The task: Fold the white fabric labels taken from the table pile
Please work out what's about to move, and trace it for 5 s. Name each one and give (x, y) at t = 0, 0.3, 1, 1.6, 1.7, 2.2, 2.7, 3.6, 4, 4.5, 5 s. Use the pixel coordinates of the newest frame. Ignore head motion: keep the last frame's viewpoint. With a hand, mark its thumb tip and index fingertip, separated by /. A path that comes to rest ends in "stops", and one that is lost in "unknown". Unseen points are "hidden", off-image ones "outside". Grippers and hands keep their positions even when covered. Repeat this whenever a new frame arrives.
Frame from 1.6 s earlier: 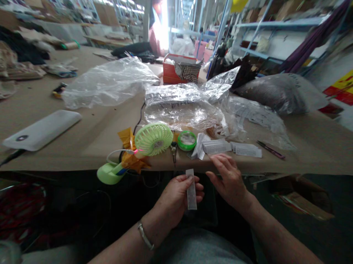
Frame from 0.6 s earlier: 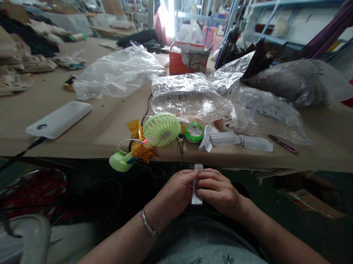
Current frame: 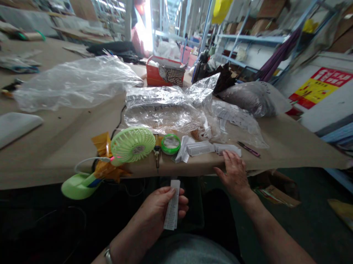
white fabric label: (173, 205) (173, 206) (168, 205) (167, 205) (169, 205) (172, 217) (167, 211) (159, 190) (158, 187) (158, 184) (158, 182)
white fabric label: hidden (225, 156) (168, 206) hidden hidden hidden hidden hidden hidden hidden hidden
left hand: (179, 190)/(181, 192) (179, 190)/(181, 192) (177, 191)/(175, 193) (177, 190)/(179, 194) (176, 190)/(181, 192) (182, 201)/(186, 207) (176, 196)/(179, 203) (166, 191)/(169, 198) (158, 181)/(163, 181) (156, 178)/(162, 181) (155, 176)/(161, 180)
right hand: (215, 167)/(222, 151) (226, 165)/(222, 161) (173, 215)/(170, 220) (175, 217)/(167, 215) (182, 202)/(178, 197) (179, 206)/(171, 201) (174, 197)/(169, 184) (163, 184)/(167, 188) (160, 179)/(162, 182) (161, 176)/(162, 180) (160, 175)/(161, 178)

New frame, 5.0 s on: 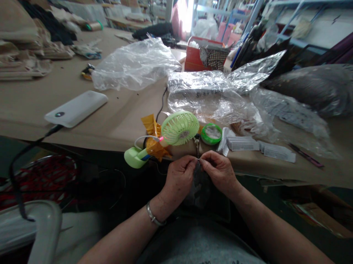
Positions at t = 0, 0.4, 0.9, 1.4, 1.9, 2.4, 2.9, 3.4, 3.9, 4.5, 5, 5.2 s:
white fabric label: (197, 167) (198, 175) hidden hidden hidden hidden hidden hidden hidden hidden hidden hidden
white fabric label: hidden hidden hidden (226, 149) (217, 182) (211, 190) (216, 190) (215, 192) (212, 192) (213, 192) (209, 191) (207, 190)
white fabric label: hidden hidden hidden hidden hidden (243, 150) (215, 192) hidden hidden hidden hidden hidden
white fabric label: hidden hidden hidden hidden hidden hidden hidden hidden hidden (259, 163) (207, 192) hidden
left hand: (195, 162)/(200, 166) (198, 169)/(202, 174) (198, 176)/(199, 172) (205, 182)/(208, 183) (220, 172)/(225, 177) (214, 177)/(218, 178) (222, 180)/(223, 180) (226, 183)/(225, 184) (218, 179)/(219, 181) (218, 180)/(221, 183) (218, 182)/(216, 181) (217, 181)/(215, 181)
right hand: (201, 161)/(201, 165) (206, 168)/(205, 171) (216, 138)/(214, 134) (228, 161)/(224, 156) (225, 200)/(221, 203) (239, 160)/(237, 152) (222, 202)/(217, 204) (220, 201)/(216, 205) (260, 165)/(271, 152) (266, 176)/(260, 173) (215, 201)/(209, 203) (213, 201)/(207, 202)

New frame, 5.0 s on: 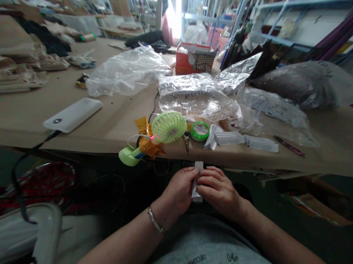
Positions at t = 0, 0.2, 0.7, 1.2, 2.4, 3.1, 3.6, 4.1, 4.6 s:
white fabric label: (197, 182) (196, 181) (197, 184) (202, 196) (196, 192) (191, 167) (187, 166) stops
left hand: (205, 173)/(204, 173) (205, 172)/(203, 173) (203, 171)/(206, 172) (212, 183)/(214, 190) (206, 178)/(208, 183) (193, 167)/(197, 169) (187, 160)/(191, 162) stops
right hand: (203, 190)/(198, 193) (202, 191)/(196, 192) (205, 187)/(201, 180) (211, 187)/(201, 180) (206, 174)/(202, 168) (194, 163)/(196, 167) (192, 158)/(192, 161) stops

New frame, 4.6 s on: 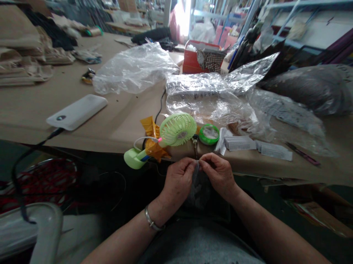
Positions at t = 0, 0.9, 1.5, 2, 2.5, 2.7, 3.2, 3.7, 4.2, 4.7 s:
white fabric label: hidden (226, 152) (212, 184) (210, 189) (213, 190) (212, 192) (208, 193) (209, 194) (208, 191) (206, 191)
white fabric label: hidden hidden hidden (239, 159) (211, 191) (212, 192) hidden hidden hidden hidden
white fabric label: hidden hidden hidden hidden hidden hidden hidden (269, 158) (205, 192) hidden
left hand: (195, 163)/(200, 168) (212, 179)/(216, 183) (220, 172)/(222, 173) (217, 177)/(221, 178) (223, 178)/(222, 181) (224, 182)/(224, 182) (217, 180)/(219, 182) (216, 181)/(218, 182) (217, 182)/(216, 181) (215, 181)/(214, 181)
right hand: (200, 162)/(200, 165) (230, 160)/(226, 158) (234, 167)/(234, 153) (242, 168)/(236, 167) (217, 197)/(212, 202) (217, 199)/(212, 203) (249, 172)/(249, 158) (273, 166)/(267, 160) (209, 197)/(203, 200) (210, 201)/(204, 198)

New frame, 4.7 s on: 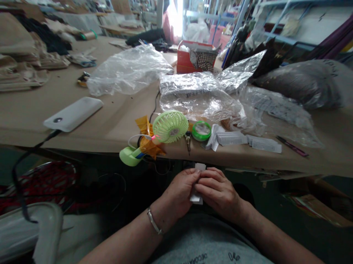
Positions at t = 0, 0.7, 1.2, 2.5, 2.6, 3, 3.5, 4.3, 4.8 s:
white fabric label: (197, 184) (203, 195) (198, 188) (189, 166) (189, 166) (188, 163) (188, 163) hidden hidden
left hand: (206, 174)/(205, 175) (213, 181)/(215, 191) (208, 176)/(209, 183) (189, 161)/(193, 163) (189, 160)/(193, 163) (188, 158)/(191, 161) (187, 157)/(191, 162) (191, 172)/(194, 171) (198, 174)/(202, 176)
right hand: (202, 193)/(195, 191) (212, 186)/(204, 180) (206, 177)/(200, 165) (192, 160)/(193, 164) (192, 159)/(193, 163) (192, 157)/(192, 160) (192, 157)/(192, 159) (210, 135)/(209, 132) (217, 153)/(214, 152)

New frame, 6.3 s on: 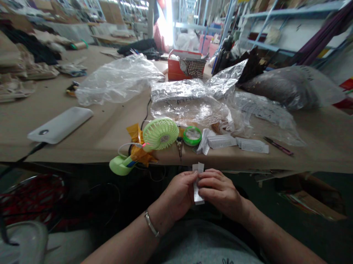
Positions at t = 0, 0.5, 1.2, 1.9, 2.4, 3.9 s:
white fabric label: (199, 184) (198, 187) (197, 190) (193, 189) (192, 190) (195, 201)
white fabric label: hidden hidden (249, 150) (192, 189) hidden hidden
left hand: (203, 173)/(205, 176) (205, 177)/(207, 179) (201, 177)/(206, 182) (199, 177)/(200, 180) (202, 180)/(204, 183) (202, 187)/(205, 196)
right hand: (204, 193)/(199, 198) (203, 201)/(197, 203) (250, 159)/(246, 157) (199, 199)/(199, 204) (200, 204)/(195, 207) (201, 186)/(195, 172)

